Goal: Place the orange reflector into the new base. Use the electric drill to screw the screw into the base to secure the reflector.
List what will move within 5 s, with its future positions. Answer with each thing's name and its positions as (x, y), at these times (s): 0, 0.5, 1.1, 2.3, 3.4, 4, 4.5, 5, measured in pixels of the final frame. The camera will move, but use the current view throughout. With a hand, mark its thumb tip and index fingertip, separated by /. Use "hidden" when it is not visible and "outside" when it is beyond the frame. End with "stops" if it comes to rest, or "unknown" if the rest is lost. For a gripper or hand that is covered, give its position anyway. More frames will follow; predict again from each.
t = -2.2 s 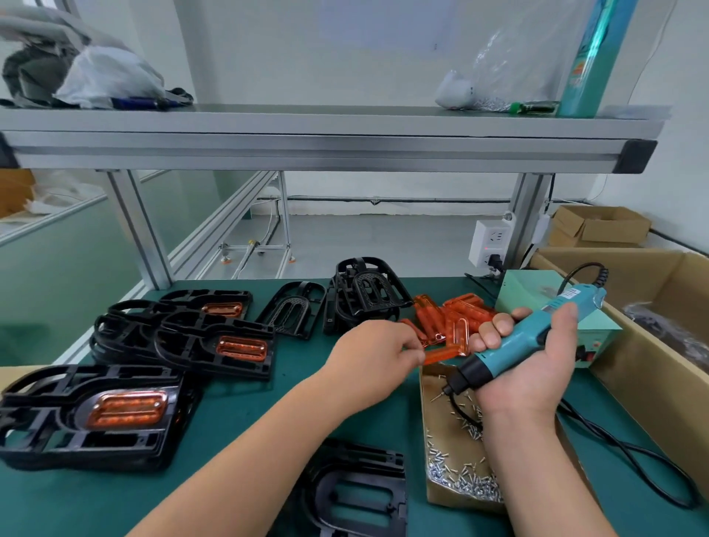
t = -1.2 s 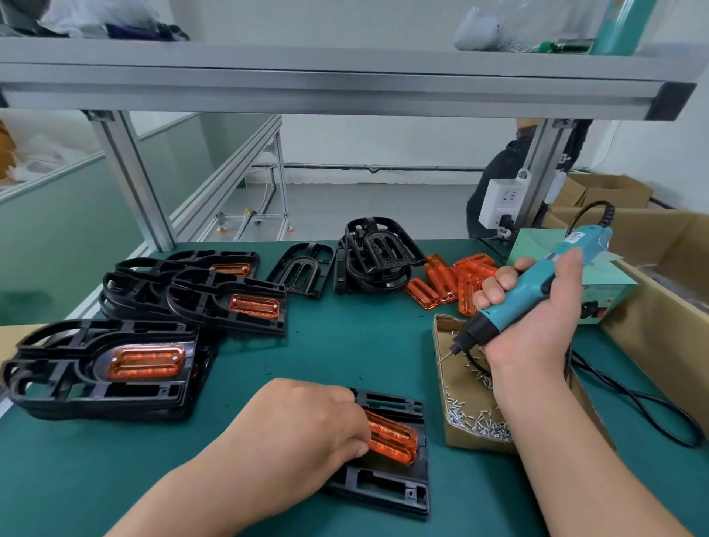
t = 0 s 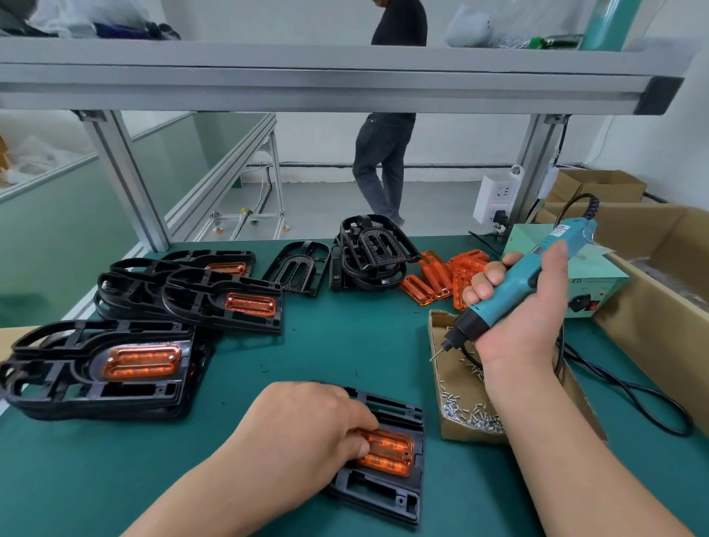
teal electric screwdriver: (516, 286) (519, 284) (514, 285) (490, 285) (463, 294) (458, 295) (467, 311) (474, 302)
black plastic base: (349, 454) (351, 450) (340, 463) (337, 441) stops
orange reflector: (382, 452) (382, 449) (366, 458) (368, 429) stops
small silver screw: hidden hidden hidden hidden (374, 392) (364, 382) (380, 393) (388, 402)
left hand: (378, 434)/(385, 398) (377, 433)/(354, 407) (372, 425)/(338, 393) (349, 383)/(368, 389) (358, 392)/(373, 385) (353, 385)/(374, 369) (373, 395)/(386, 350) (363, 412)/(368, 379)
right hand: (551, 244)/(506, 265) (553, 244)/(508, 264) (547, 242)/(502, 265) (524, 245)/(475, 262) (500, 250)/(447, 270) (493, 246)/(448, 272) (507, 267)/(458, 291) (499, 261)/(459, 287)

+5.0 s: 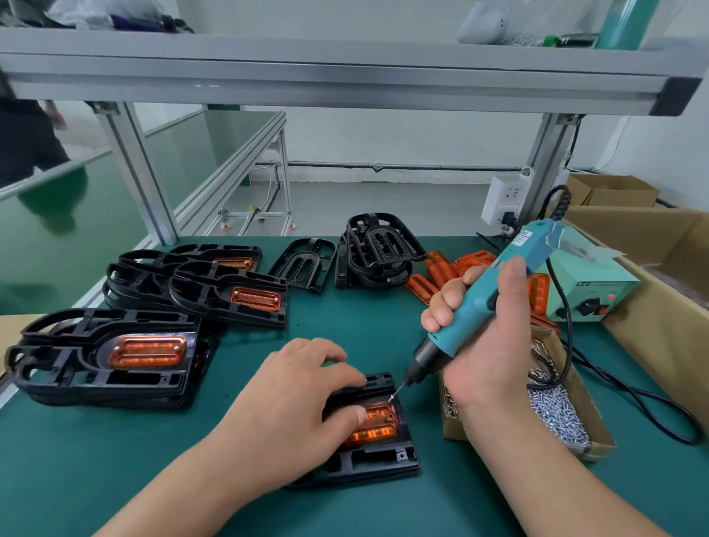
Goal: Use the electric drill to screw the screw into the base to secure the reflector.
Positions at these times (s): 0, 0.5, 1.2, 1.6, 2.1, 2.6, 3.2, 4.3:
teal electric screwdriver: (481, 300) (466, 300) (410, 296) (433, 290) (439, 290) (402, 291) (396, 297) (594, 281)
left hand: (366, 408)/(371, 375) (370, 419)/(376, 400) (369, 420)/(373, 404) (369, 418)/(373, 406) (367, 420)/(372, 407) (368, 420)/(372, 407) (369, 420)/(373, 407) (474, 386)/(476, 388)
right hand: (507, 259)/(466, 285) (477, 266)/(440, 286) (380, 294)/(372, 310) (412, 281)/(395, 306) (422, 281)/(399, 300) (383, 291)/(373, 314) (378, 295)/(367, 325) (632, 247)/(581, 266)

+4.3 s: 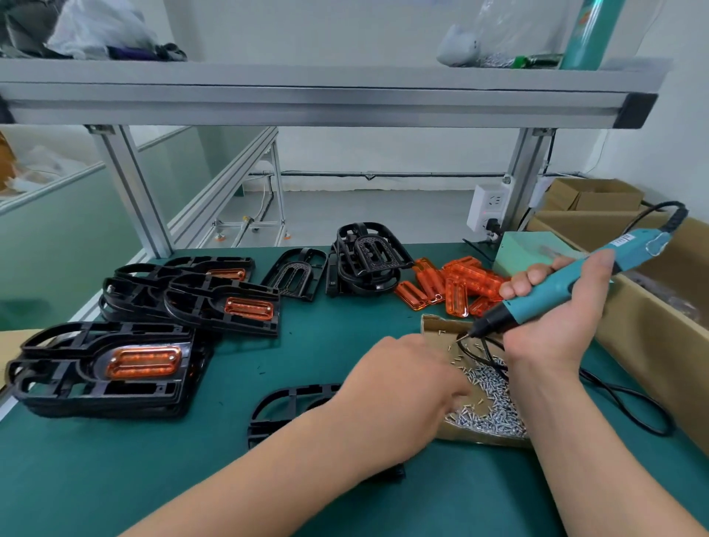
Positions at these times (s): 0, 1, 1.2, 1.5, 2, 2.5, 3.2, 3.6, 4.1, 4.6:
teal electric screwdriver: (565, 283) (543, 290) (532, 291) (496, 298) (490, 301) (487, 297) (469, 305) (420, 308) (381, 310) (316, 306)
black plastic base: (321, 432) (321, 432) (321, 432) (321, 432) (321, 432) (321, 432) (321, 432) (321, 441) (317, 445) (312, 447)
small silver screw: hidden hidden hidden hidden (393, 388) (393, 389) (378, 396) (339, 414) hidden hidden
left hand: (457, 386)/(459, 388) (455, 380)/(462, 385) (402, 364)/(411, 356) (373, 382)/(381, 372) (390, 389)/(395, 371) (389, 390)/(394, 372) (373, 368)/(378, 356) (331, 396)/(336, 383) (331, 405)/(331, 391) (323, 405)/(322, 407)
right hand: (597, 252)/(553, 271) (576, 257)/(534, 274) (566, 257)/(523, 271) (528, 261)/(488, 278) (520, 262)/(480, 280) (512, 264)/(473, 280) (492, 269)/(460, 290) (424, 275)/(405, 294) (367, 291)/(359, 307) (284, 306)/(297, 322)

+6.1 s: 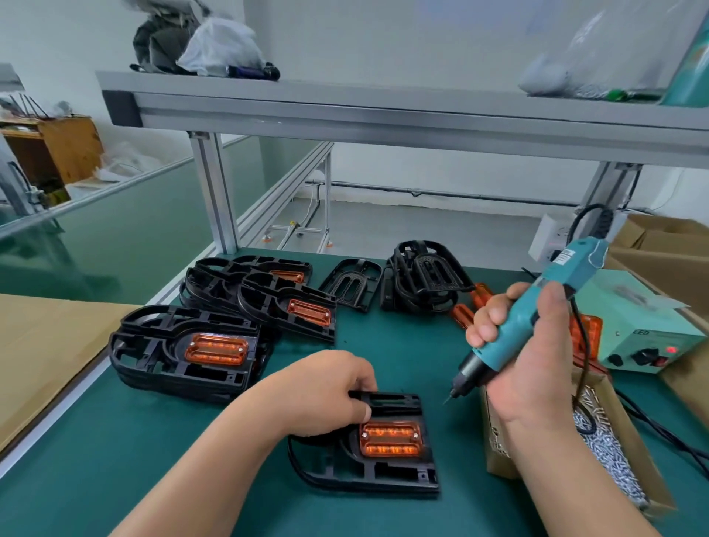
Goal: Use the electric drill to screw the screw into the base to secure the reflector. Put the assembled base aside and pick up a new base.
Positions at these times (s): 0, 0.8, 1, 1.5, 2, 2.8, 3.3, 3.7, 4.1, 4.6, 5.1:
teal electric screwdriver: (526, 314) (520, 324) (515, 323) (505, 315) (510, 321) (505, 313) (513, 316) (514, 322) (515, 323) (524, 321) (574, 317)
black plastic base: (360, 445) (288, 269) (284, 255) (277, 252) (276, 263) stops
orange reflector: (391, 440) (312, 266) (306, 253) (292, 250) (291, 263) stops
black plastic base: (351, 283) (351, 283) (351, 283) (351, 283) (351, 283) (351, 283) (361, 283) (356, 263) (348, 250) (371, 256) (391, 398)
left hand: (371, 406)/(373, 395) (290, 241)/(303, 236) (286, 230)/(297, 225) (273, 226)/(289, 226) (270, 235)/(289, 236) (347, 260)/(338, 262) (364, 281)/(353, 280) (361, 265)/(338, 242) (359, 258)/(323, 195) (360, 244)/(339, 219) (372, 392)/(349, 362)
right hand: (545, 281)/(510, 297) (535, 287)/(505, 302) (531, 288)/(500, 302) (526, 282)/(493, 298) (528, 297)/(492, 303) (529, 280)/(492, 297) (527, 280)/(496, 297) (531, 291)/(498, 300) (528, 291)/(500, 304) (540, 279)/(507, 298) (607, 287)/(569, 295)

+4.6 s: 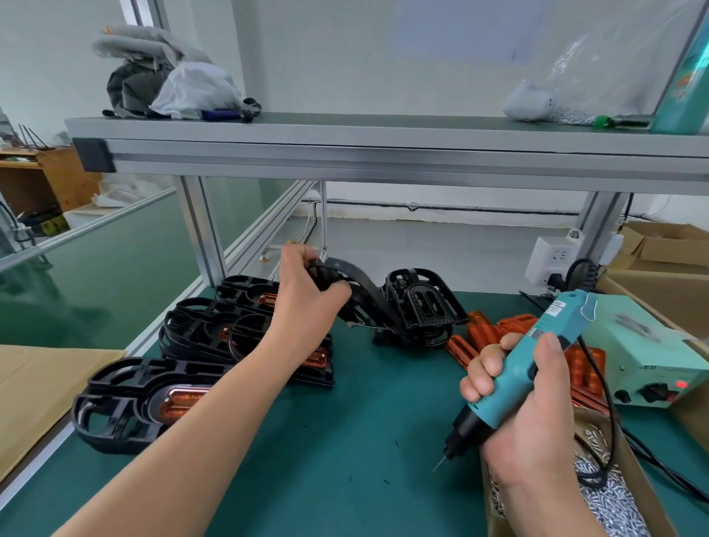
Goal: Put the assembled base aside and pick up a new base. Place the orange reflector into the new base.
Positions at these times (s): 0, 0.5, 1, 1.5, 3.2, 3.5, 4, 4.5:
teal electric screwdriver: (518, 372) (573, 367) (582, 369) (596, 371) (606, 376) (613, 376) (602, 374) (575, 369)
black plastic base: (357, 295) (381, 454) (390, 473) (384, 497) (379, 505) stops
orange reflector: hidden hidden (517, 364) (517, 364) (521, 363) (517, 361) (477, 381) (416, 436)
left hand: (344, 283)/(321, 259) (359, 452)/(334, 416) outside/(351, 447) (367, 524)/(395, 423) (502, 362)/(492, 374) (493, 358)/(489, 369) (449, 375)/(451, 382) (393, 420)/(405, 421)
right hand: (533, 327)/(500, 344) (606, 333)/(565, 343) (611, 332)/(572, 342) (632, 336)/(587, 343) (659, 346)/(616, 342) (659, 342)/(623, 341) (643, 339)/(598, 346) (605, 331)/(562, 343)

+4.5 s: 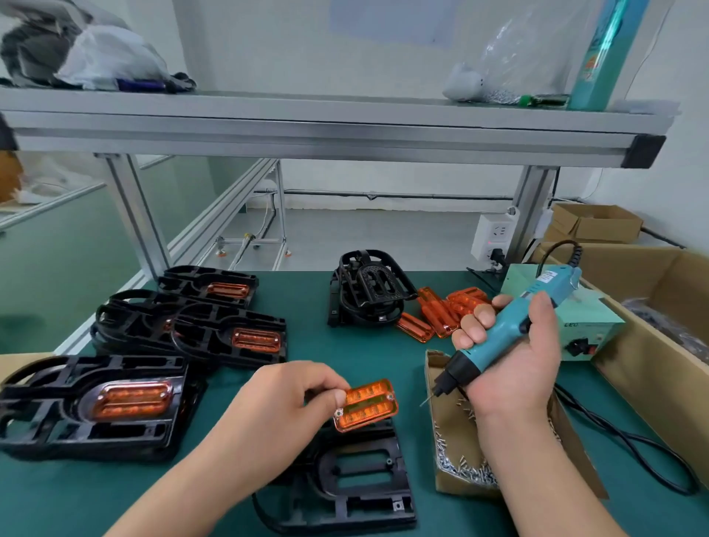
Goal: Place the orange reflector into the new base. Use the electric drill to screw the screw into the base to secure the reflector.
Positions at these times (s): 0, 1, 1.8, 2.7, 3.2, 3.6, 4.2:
teal electric screwdriver: (506, 329) (497, 330) (493, 331) (518, 326) (569, 328) (574, 336) (566, 338)
orange reflector: (364, 405) (334, 404) (371, 452) (364, 475) (348, 467) (336, 461) (336, 461)
left hand: (342, 392)/(353, 392) (319, 407)/(343, 368) (367, 427)/(343, 431) (371, 470)/(375, 442) (469, 443)/(468, 443) (489, 466)/(502, 458) (486, 450)/(494, 454)
right hand: (530, 292)/(495, 306) (520, 295)/(484, 309) (514, 295)/(480, 309) (542, 291)/(506, 304) (600, 300)/(560, 310) (604, 307)/(568, 319) (595, 305)/(558, 319)

